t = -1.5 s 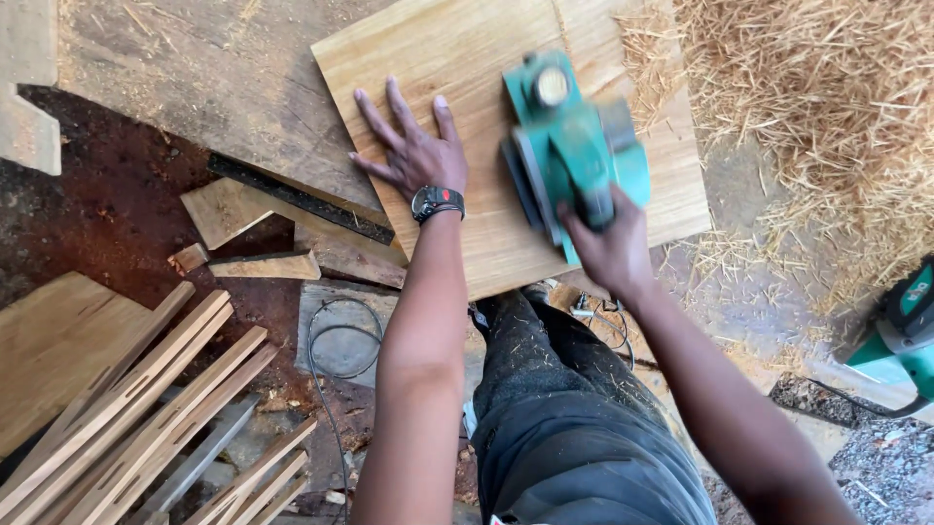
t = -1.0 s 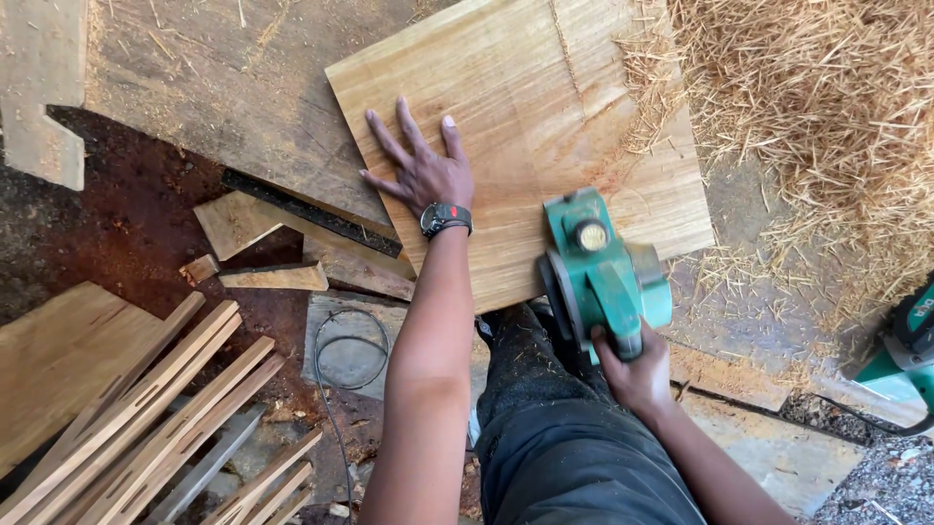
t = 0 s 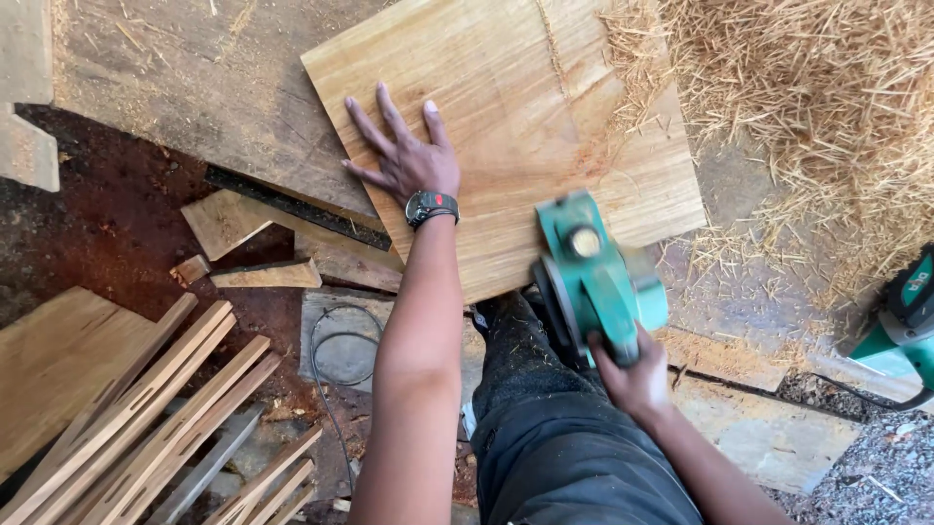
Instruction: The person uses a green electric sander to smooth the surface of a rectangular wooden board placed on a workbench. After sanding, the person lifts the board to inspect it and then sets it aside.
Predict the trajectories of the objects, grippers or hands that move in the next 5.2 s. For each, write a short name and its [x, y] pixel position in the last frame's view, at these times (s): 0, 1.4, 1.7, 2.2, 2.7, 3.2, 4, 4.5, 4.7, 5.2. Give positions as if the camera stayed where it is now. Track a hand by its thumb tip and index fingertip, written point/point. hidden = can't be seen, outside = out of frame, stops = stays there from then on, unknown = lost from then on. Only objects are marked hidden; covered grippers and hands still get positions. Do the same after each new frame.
green electric planer: [595, 280] [594, 292] [580, 234] [545, 110] [576, 279] [546, 139] outside [553, 138] [594, 249] [654, 266]
right hand: [593, 337]/[603, 344] [593, 346]/[606, 353] [576, 289]/[587, 296] [538, 155]/[553, 159] [574, 339]/[590, 346] [537, 191]/[552, 192] outside [569, 167]/[570, 206] [620, 304]/[617, 326] [694, 327]/[676, 343]

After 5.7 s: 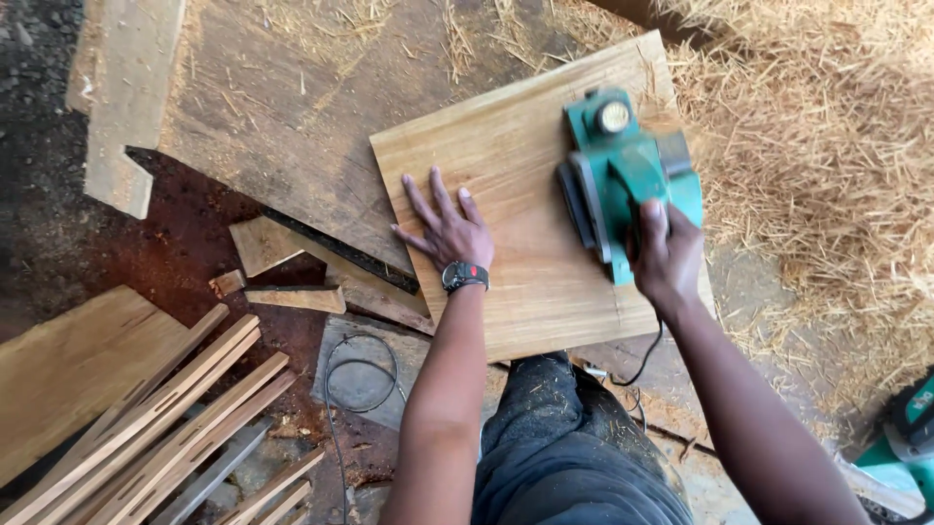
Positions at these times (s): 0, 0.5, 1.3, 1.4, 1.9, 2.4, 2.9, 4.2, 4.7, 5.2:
green electric planer: [628, 181] [602, 46] [667, 346] [670, 359] [641, 214] [616, 77] [638, 175] [615, 92] [637, 117] [665, 339]
left hand: [461, 192]/[433, 168] [461, 191]/[431, 168] [553, 255]/[472, 178] [550, 259]/[472, 176] [548, 265]/[472, 181] [545, 265]/[464, 186] [547, 267]/[472, 183] [545, 267]/[469, 184] [547, 264]/[466, 186] [549, 258]/[473, 174]
right hand: [651, 202]/[634, 241] [625, 37]/[607, 96] [700, 399]/[675, 413] [699, 419]/[672, 429] [664, 235]/[643, 270] [637, 64]/[612, 128] [652, 186]/[636, 223] [623, 85]/[612, 136] [641, 115]/[630, 156] [681, 386]/[667, 399]

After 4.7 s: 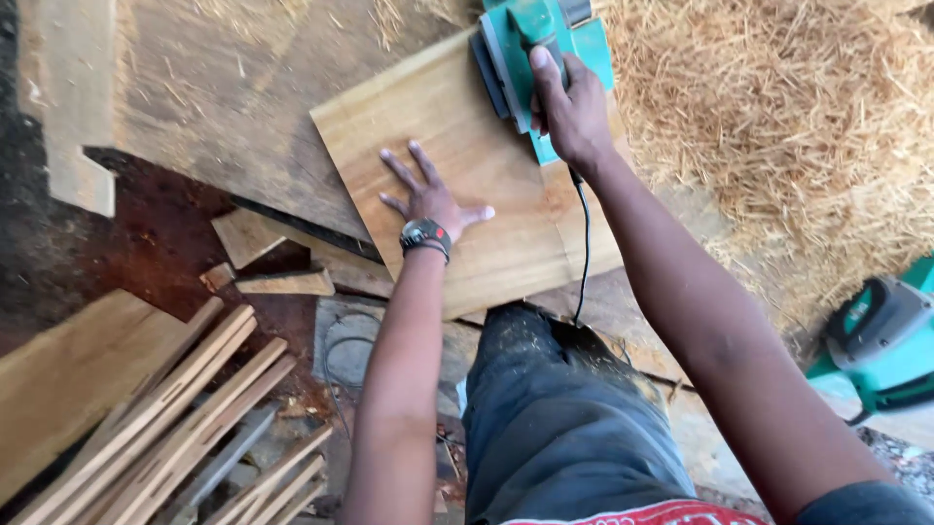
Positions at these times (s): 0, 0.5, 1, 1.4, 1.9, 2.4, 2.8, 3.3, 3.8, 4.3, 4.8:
green electric planer: [540, 51] [611, 275] [583, 204] [541, 89] outside [583, 195] [604, 276] [562, 145] [528, 36] [544, 71] [602, 278]
left hand: [496, 216]/[407, 145] [493, 208]/[408, 132] [491, 211]/[406, 135] [487, 211]/[405, 136] [493, 212]/[405, 143] [492, 207]/[407, 133] [492, 206]/[407, 132] [490, 209]/[407, 134] [494, 210]/[405, 142] [497, 210]/[411, 140] [494, 261]/[443, 189]
right hand: [538, 48]/[544, 93] [626, 317]/[618, 333] [595, 232]/[591, 258] [542, 92]/[549, 137] outside/[524, 39] [592, 222]/[588, 250] [623, 320]/[615, 334] [570, 159]/[567, 195] [537, 21]/[529, 79] [531, 98]/[550, 98] [592, 325]/[607, 330]

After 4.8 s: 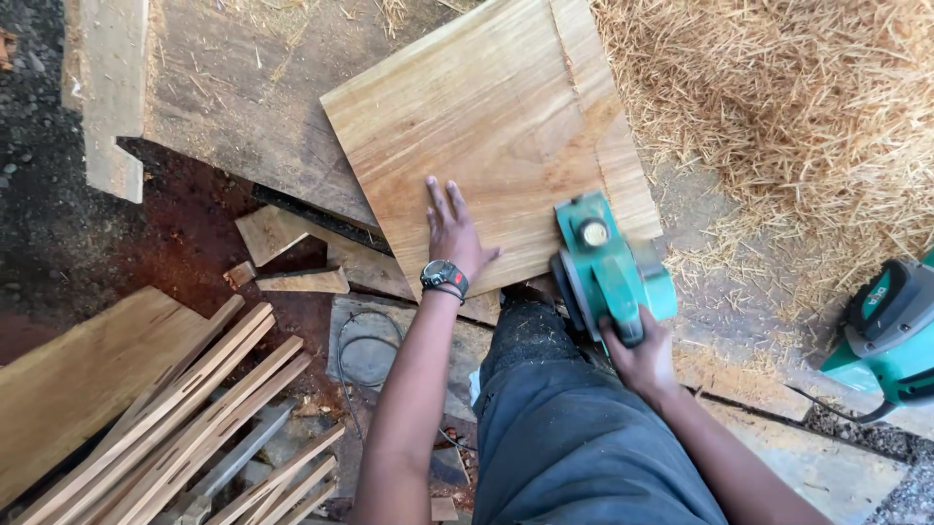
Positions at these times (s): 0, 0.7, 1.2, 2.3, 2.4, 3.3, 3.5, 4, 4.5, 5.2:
green electric planer: [609, 271] [557, 123] [520, 6] [610, 267] [603, 246] [533, 30] [525, 11] [555, 102] [603, 278] [549, 137]
right hand: [599, 319]/[615, 324] [548, 159]/[565, 162] [513, 30]/[528, 35] [601, 315]/[617, 318] [595, 295]/[611, 297] [527, 61]/[535, 63] [516, 17]/[532, 21] [548, 143]/[559, 141] [595, 333]/[610, 330] [541, 179]/[555, 176]

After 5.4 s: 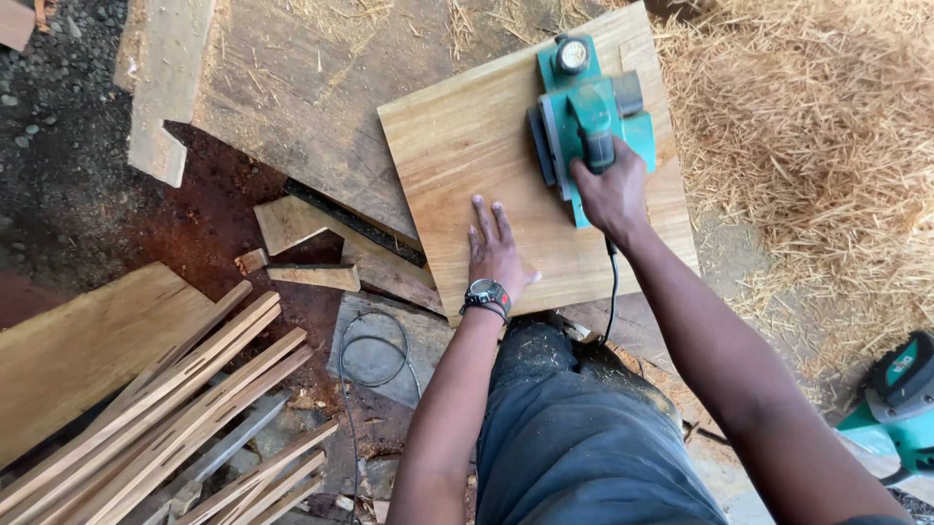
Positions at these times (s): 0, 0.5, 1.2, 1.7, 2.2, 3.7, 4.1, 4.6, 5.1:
green electric planer: [588, 125] [580, 37] [684, 281] [678, 214] [642, 61] [682, 210] [665, 95] outside [687, 103]
left hand: [538, 277]/[496, 204] [547, 277]/[501, 203] [566, 279]/[535, 200] [572, 281]/[537, 203] [572, 281]/[538, 207] [575, 273]/[540, 197] [577, 273]/[540, 195] [576, 277]/[537, 200] [576, 267]/[538, 190]
right hand: [577, 163]/[590, 161] [569, 59]/[580, 59] [678, 327]/[690, 329] [672, 254]/[684, 257] [632, 86]/[644, 89] [700, 229]/[678, 261] [677, 92]/[653, 144] outside/[645, 31] [710, 99]/[682, 155]

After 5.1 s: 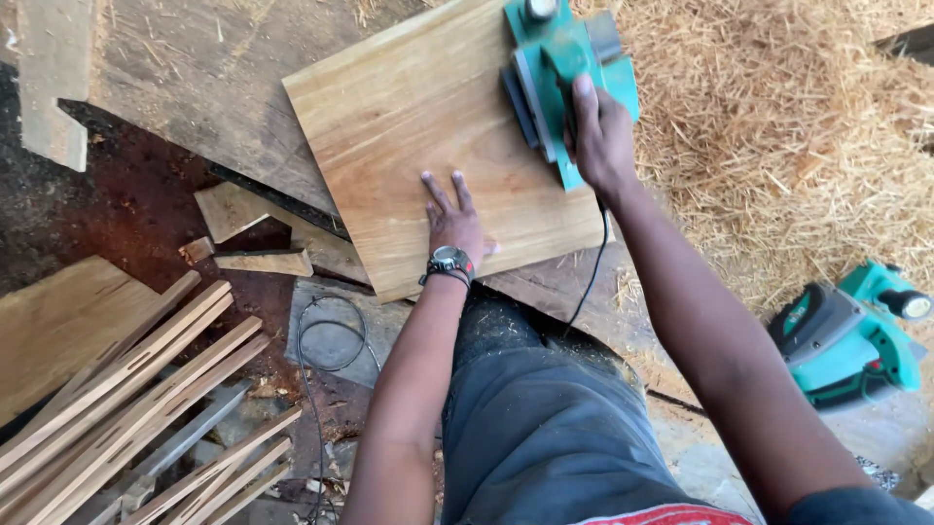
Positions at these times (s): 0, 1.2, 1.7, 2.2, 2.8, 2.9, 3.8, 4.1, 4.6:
green electric planer: [568, 79] [559, 103] outside [545, 19] [611, 233] [614, 265] [556, 69] [542, 6] [552, 18]
right hand: [586, 75]/[571, 133] [577, 110]/[564, 157] outside/[541, 38] outside/[542, 35] [637, 267]/[611, 295] [643, 309]/[616, 329] [570, 67]/[554, 122] outside/[553, 53] outside/[551, 27]

